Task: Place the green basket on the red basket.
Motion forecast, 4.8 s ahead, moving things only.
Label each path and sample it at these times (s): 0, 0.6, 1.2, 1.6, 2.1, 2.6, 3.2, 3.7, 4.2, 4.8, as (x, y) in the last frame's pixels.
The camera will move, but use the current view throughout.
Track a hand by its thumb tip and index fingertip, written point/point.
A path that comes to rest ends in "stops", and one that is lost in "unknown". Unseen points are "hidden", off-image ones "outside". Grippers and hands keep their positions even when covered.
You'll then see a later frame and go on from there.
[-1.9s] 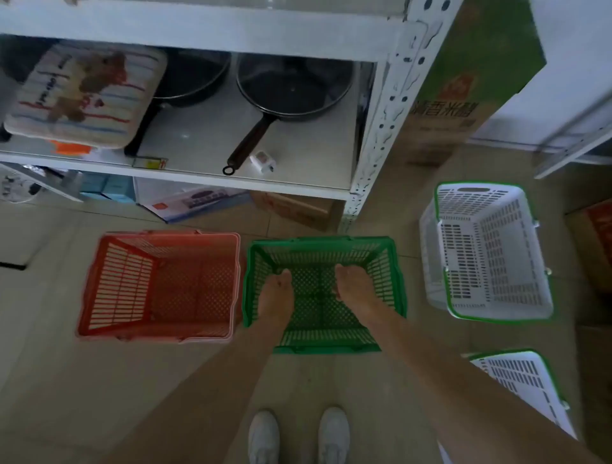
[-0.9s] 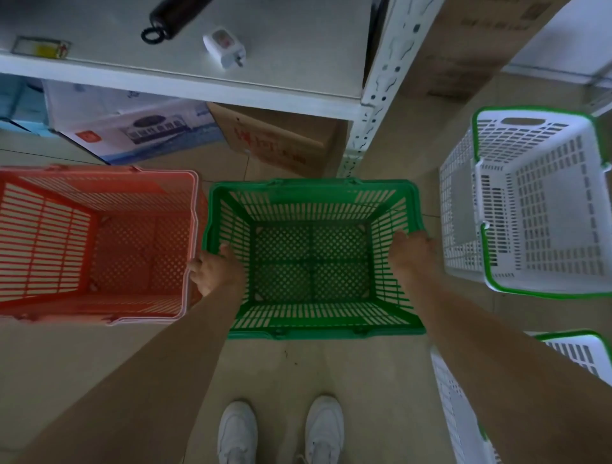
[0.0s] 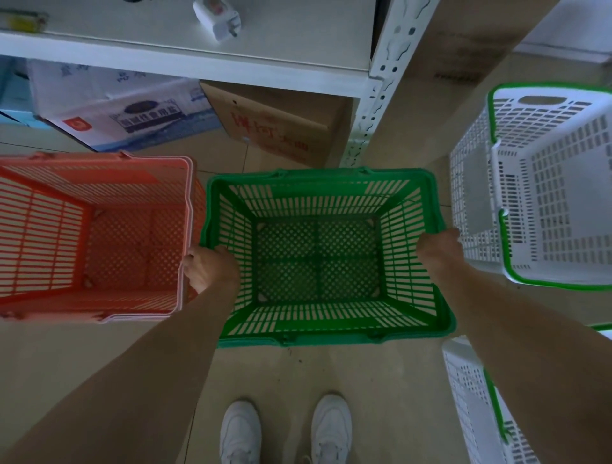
green plastic basket: (320, 256) (339, 255) (273, 227) (79, 243) outside outside (40, 233) (65, 233) (118, 237) (181, 235)
red plastic basket: (98, 239) (98, 239) (98, 239) (98, 239) (98, 239) (98, 239) (98, 239) (98, 239) (180, 247) (217, 244)
left hand: (213, 248)/(194, 251) (194, 222)/(172, 237) outside outside outside outside outside outside (20, 238)/(13, 252) (63, 215)/(64, 235)
right hand: (430, 236)/(450, 237) (492, 223)/(520, 222) (543, 109)/(578, 145) (343, 103)/(373, 152) (90, 103)/(156, 136) (110, 158)/(152, 179) (167, 194)/(196, 208) (175, 211)/(204, 214) (199, 217)/(217, 224) (288, 222)/(302, 229)

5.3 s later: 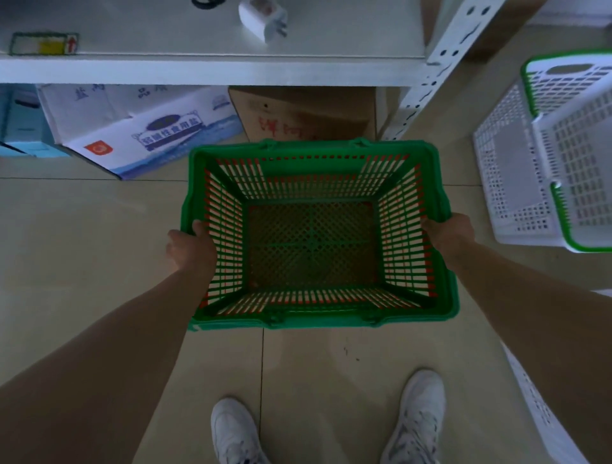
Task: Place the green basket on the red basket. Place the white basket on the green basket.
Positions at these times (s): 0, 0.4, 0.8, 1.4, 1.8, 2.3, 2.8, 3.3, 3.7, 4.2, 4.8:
green plastic basket: (316, 237) (328, 236) (376, 189) stops
red plastic basket: (314, 244) (331, 242) (499, 253) stops
white basket with green handles: (545, 402) (545, 402) (545, 402) (545, 402) (545, 402) (545, 402) (545, 402) outside outside outside outside
left hand: (193, 221)/(182, 238) (217, 214)/(190, 219) (340, 196)/(326, 190) (554, 241)/(554, 247) outside outside outside outside outside/(609, 281) outside outside
right hand: (424, 217)/(434, 224) (441, 218)/(456, 220) (450, 205)/(458, 194) (575, 228)/(550, 237) outside outside outside outside outside outside outside

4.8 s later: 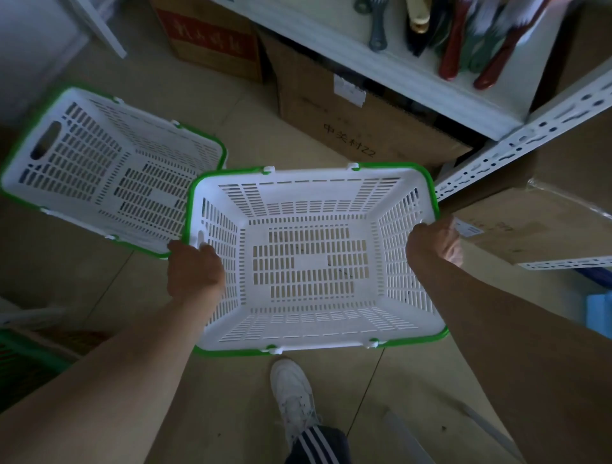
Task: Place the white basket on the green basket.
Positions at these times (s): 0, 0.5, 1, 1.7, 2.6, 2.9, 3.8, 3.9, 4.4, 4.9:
white basket with green handles: (314, 260) (257, 284) (78, 320) outside outside outside outside outside (4, 455) (4, 455)
left hand: (200, 239)/(169, 245) (81, 276)/(57, 288) outside outside outside outside outside outside outside outside
right hand: (432, 222)/(440, 225) (409, 207)/(420, 208) (229, 177)/(254, 170) outside outside outside (26, 366)/(42, 352) (24, 364)/(40, 354) (11, 377)/(10, 360) (33, 324)/(47, 309)

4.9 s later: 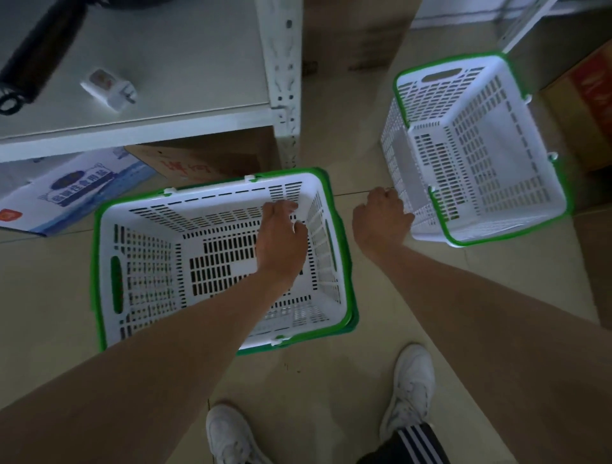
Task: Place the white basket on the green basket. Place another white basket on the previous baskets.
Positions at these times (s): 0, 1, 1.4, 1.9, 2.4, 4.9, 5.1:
white basket with green handles: (473, 153) (473, 153) (473, 153) (473, 153) (473, 153) (470, 174) (481, 171)
left hand: (296, 220)/(296, 204) (484, 171)/(469, 164) (495, 156)/(479, 152) (491, 129)/(477, 127) (486, 104)/(479, 92) (420, 104)/(389, 134) (425, 99)/(395, 131)
right hand: (370, 204)/(376, 199) (524, 200)/(522, 208) (535, 196)/(531, 206) (529, 186)/(517, 199) (534, 180)/(516, 193) (588, 195)/(570, 221) (599, 191)/(586, 216)

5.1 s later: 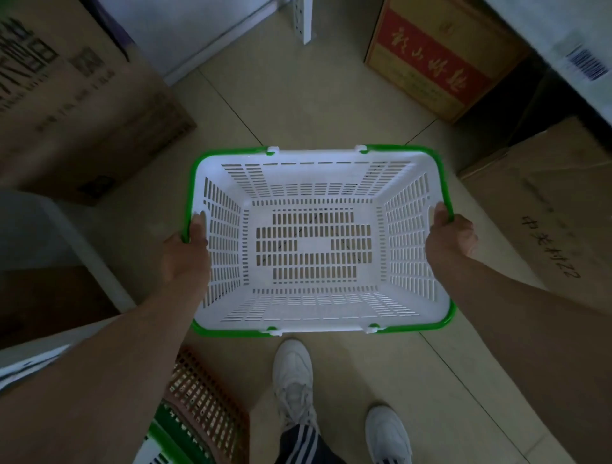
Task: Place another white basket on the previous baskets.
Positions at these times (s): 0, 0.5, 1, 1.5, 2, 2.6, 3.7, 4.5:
white basket with green handles: (316, 242) (328, 232) (337, 251) (251, 428) outside outside outside outside
left hand: (198, 212)/(203, 243) (167, 202)/(173, 244) (57, 248)/(95, 309) outside outside outside outside outside
right hand: (442, 204)/(450, 225) (499, 157)/(499, 190) outside/(592, 134) outside unknown

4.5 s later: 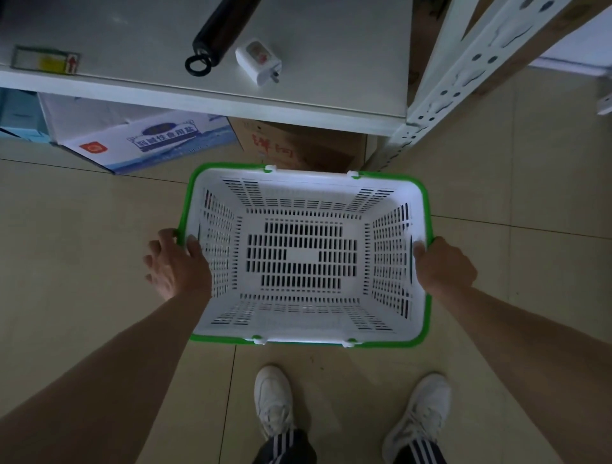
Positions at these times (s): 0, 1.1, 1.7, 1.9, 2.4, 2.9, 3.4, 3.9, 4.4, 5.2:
green plastic basket: hidden hidden (385, 373) (423, 376) (520, 351) (537, 282) (529, 216) (521, 205) (533, 205) (533, 205)
white basket with green handles: (306, 255) (314, 266) (405, 288) (444, 292) (544, 265) (563, 199) (545, 140) (535, 134) (546, 130) (546, 130)
left hand: (188, 237)/(174, 239) (215, 261)/(205, 272) (311, 268)/(297, 284) (350, 267)/(339, 282) (439, 238)/(431, 251) (464, 179)/(456, 188) (461, 120)/(440, 129) (453, 107)/(439, 120) (468, 102)/(418, 99) outside/(606, 100)
right hand: (424, 236)/(434, 255) (408, 257)/(422, 266) (501, 294)/(504, 304) (540, 302)/(542, 314) outside outside outside outside outside outside

